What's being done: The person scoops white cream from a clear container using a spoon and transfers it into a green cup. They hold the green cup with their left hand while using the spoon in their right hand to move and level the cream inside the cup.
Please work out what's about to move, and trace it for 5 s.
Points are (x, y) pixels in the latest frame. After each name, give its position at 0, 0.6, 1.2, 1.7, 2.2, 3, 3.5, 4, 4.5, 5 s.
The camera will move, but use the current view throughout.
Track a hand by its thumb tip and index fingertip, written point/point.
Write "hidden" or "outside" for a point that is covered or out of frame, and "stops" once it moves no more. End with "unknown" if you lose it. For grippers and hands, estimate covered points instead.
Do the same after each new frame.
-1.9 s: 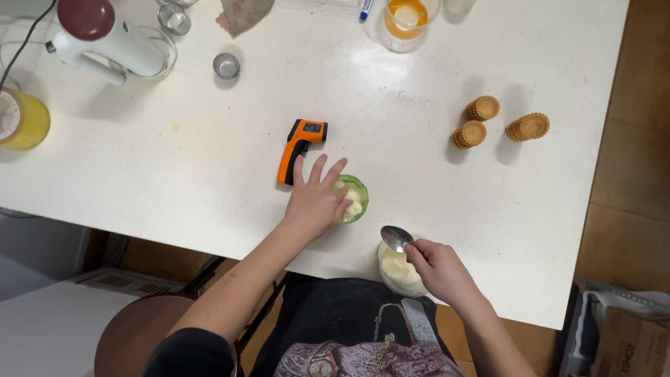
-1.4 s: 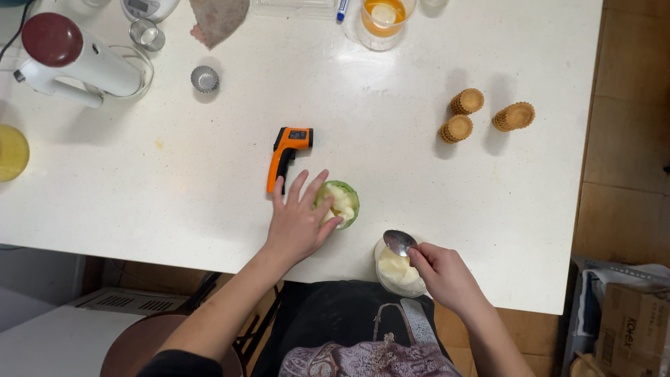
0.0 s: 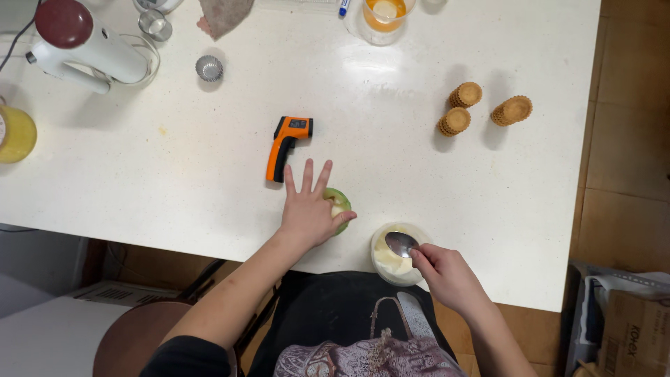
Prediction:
metal spoon: (414, 250) (431, 252) (404, 238) (411, 244) (409, 248) (408, 253) (410, 259) (376, 239) (396, 237) (419, 252)
green cup: (328, 212) (312, 205) stops
left hand: (354, 219)/(323, 216) (348, 280)/(336, 280) (383, 230)/(382, 219) (372, 245)/(369, 230) (370, 241)/(378, 226) (377, 235)/(385, 227) (366, 238)/(373, 226) (353, 260)/(341, 245) (303, 222)/(296, 202) (315, 230)/(302, 209)
right hand: (413, 253)/(415, 266) (431, 257)/(438, 260) (409, 244)/(413, 248) (400, 254)/(408, 253) (399, 255)/(402, 255) (398, 252)/(405, 258) (407, 261)/(414, 265) (374, 239)/(380, 248) (394, 237)/(397, 245) (416, 249)/(423, 253)

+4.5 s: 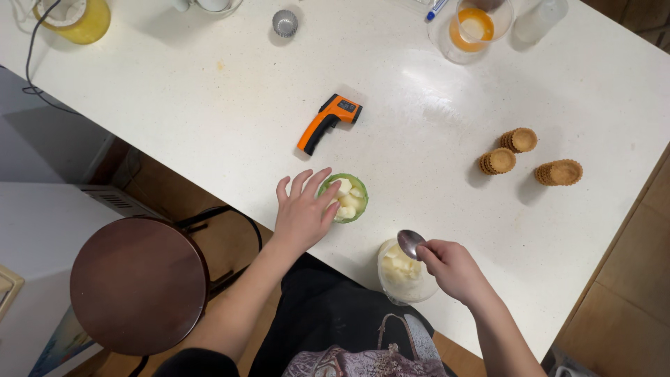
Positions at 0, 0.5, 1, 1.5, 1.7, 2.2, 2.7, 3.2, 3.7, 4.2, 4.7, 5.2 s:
metal spoon: (421, 251) (437, 274) (432, 257) (429, 254) (427, 256) (423, 262) (434, 256) (420, 262) (417, 284) (423, 296) (436, 293) (417, 274)
clear plastic container of white cream: (406, 270) (406, 270) (418, 259) (423, 256) (421, 257) (420, 263) (422, 264) (420, 267) (416, 279) (429, 291) (418, 284) (416, 276)
left hand: (337, 204)/(338, 182) (346, 216)/(341, 191) (406, 242)/(409, 218) (400, 240)/(408, 224) (400, 240)/(409, 226) (403, 249)/(407, 231) (405, 247)/(412, 232) (400, 248)/(410, 236) (396, 247)/(409, 240) (416, 278)/(430, 258) (403, 266)/(419, 250) (402, 249)/(410, 244)
right hand: (420, 251)/(418, 260) (436, 271)/(440, 277) (421, 258)/(427, 262) (418, 254)/(420, 254) (417, 256)/(419, 257) (422, 267)/(422, 266) (426, 262)/(428, 261) (409, 268)/(414, 266) (414, 295)/(420, 292) (418, 296)/(420, 303) (434, 295)/(437, 309) (408, 278)/(414, 281)

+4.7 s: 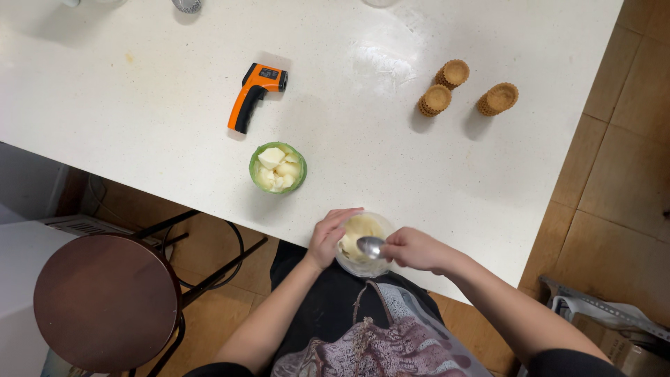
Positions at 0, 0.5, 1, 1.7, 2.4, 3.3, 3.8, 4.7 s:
metal spoon: (383, 249) (365, 235) (366, 238) (353, 235) (373, 220) (360, 225) (365, 212) (351, 224)
clear plastic container of white cream: (364, 244) (362, 237) (354, 233) (350, 233) (361, 217) (341, 220) (342, 220) (347, 211)
left hand: (343, 230)/(359, 211) (341, 213)/(351, 207) (335, 211)/(343, 202) (328, 207)/(336, 200) (342, 193)/(347, 186) (326, 217)/(325, 194) (321, 214)/(320, 197) (326, 215)/(320, 213)
right hand: (380, 252)/(387, 265) (357, 241)/(364, 242) (366, 237)/(372, 243) (350, 236)/(358, 239) (369, 225)/(372, 225) (358, 225)/(364, 233) (370, 220)/(377, 223) (360, 230)/(360, 232)

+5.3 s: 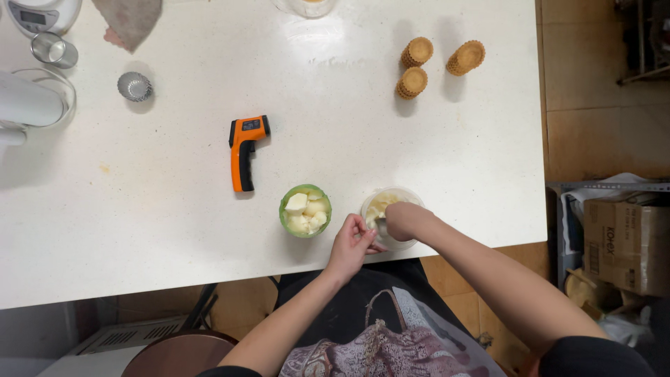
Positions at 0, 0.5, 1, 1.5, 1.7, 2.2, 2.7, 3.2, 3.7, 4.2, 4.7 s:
metal spoon: (389, 225) (397, 217) (386, 218) (388, 234) (387, 227) (327, 225) (349, 212) (344, 206) (338, 211) (391, 206) (416, 203)
clear plastic container of white cream: (390, 218) (385, 218) (386, 217) (381, 217) (377, 216) stops
left hand: (373, 230)/(365, 229) (366, 234)/(358, 233) (367, 231)/(360, 231) (359, 232)/(354, 231) (353, 234)/(346, 227) (301, 237)/(287, 228) (276, 221)/(279, 210) (298, 226)/(294, 206) (306, 229)/(303, 210) (302, 225)/(296, 212) (296, 228)/(292, 220)
right hand: (397, 226)/(398, 229) (402, 224)/(406, 226) (386, 224)/(387, 225) (388, 232)/(394, 238) (386, 227)/(394, 238) (331, 233)/(333, 232) (352, 218)/(357, 218) (348, 214)/(350, 211) (343, 219)/(343, 223) (399, 219)/(390, 213) (422, 205)/(420, 204)

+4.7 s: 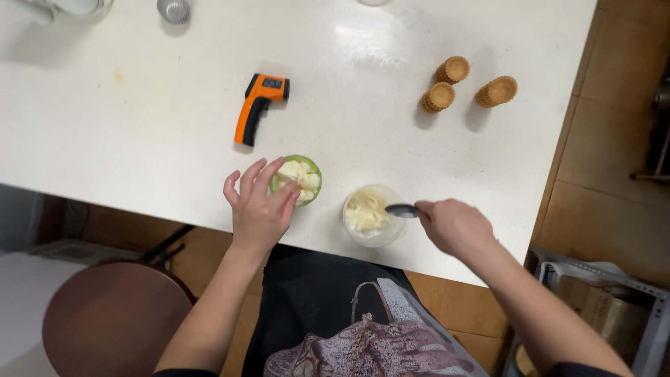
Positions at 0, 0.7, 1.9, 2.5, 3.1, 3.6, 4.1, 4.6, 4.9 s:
metal spoon: (417, 212) (434, 208) (397, 202) (395, 206) (400, 218) (418, 194) (405, 204) (397, 208) (397, 209)
clear plastic container of white cream: (373, 216) (370, 219) (374, 205) (390, 215) (386, 216) (391, 205) stops
left hand: (296, 194)/(295, 185) (389, 256)/(380, 230) (361, 212)/(340, 191) (363, 205)/(357, 199) (368, 207)/(365, 191) (381, 224)/(370, 199) (378, 219)/(366, 196) (373, 213)/(365, 192) (370, 212)/(363, 193)
right hand: (422, 214)/(420, 214) (434, 210)/(434, 212) (393, 205)/(394, 200) (388, 214)/(391, 215) (396, 220)/(399, 220) (414, 202)/(415, 203) (397, 214)/(400, 213) (387, 221)/(392, 217) (391, 218)/(394, 217)

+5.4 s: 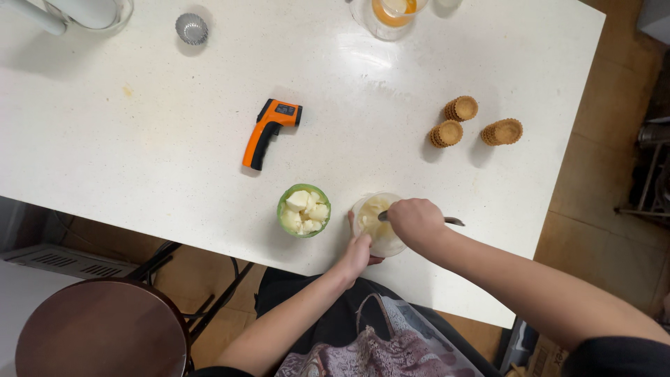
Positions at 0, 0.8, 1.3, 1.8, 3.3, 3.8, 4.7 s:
metal spoon: (404, 218) (390, 237) (394, 245) (410, 240) (412, 242) (408, 221) (393, 219)
clear plastic container of white cream: (380, 224) (381, 233) (391, 238) (386, 230) (383, 227) (383, 223) (383, 215)
left hand: (366, 236)/(358, 219) (365, 234)/(356, 215) (371, 228)/(364, 216) (353, 220)/(359, 215) (303, 239)/(297, 223) (377, 240)/(363, 225) (357, 206)/(353, 200)
right hand: (401, 221)/(403, 223) (384, 242)/(385, 239) (392, 248)/(398, 249) (409, 242)/(415, 254) (411, 244)/(407, 251) (406, 224)/(408, 223) (384, 223)/(387, 225)

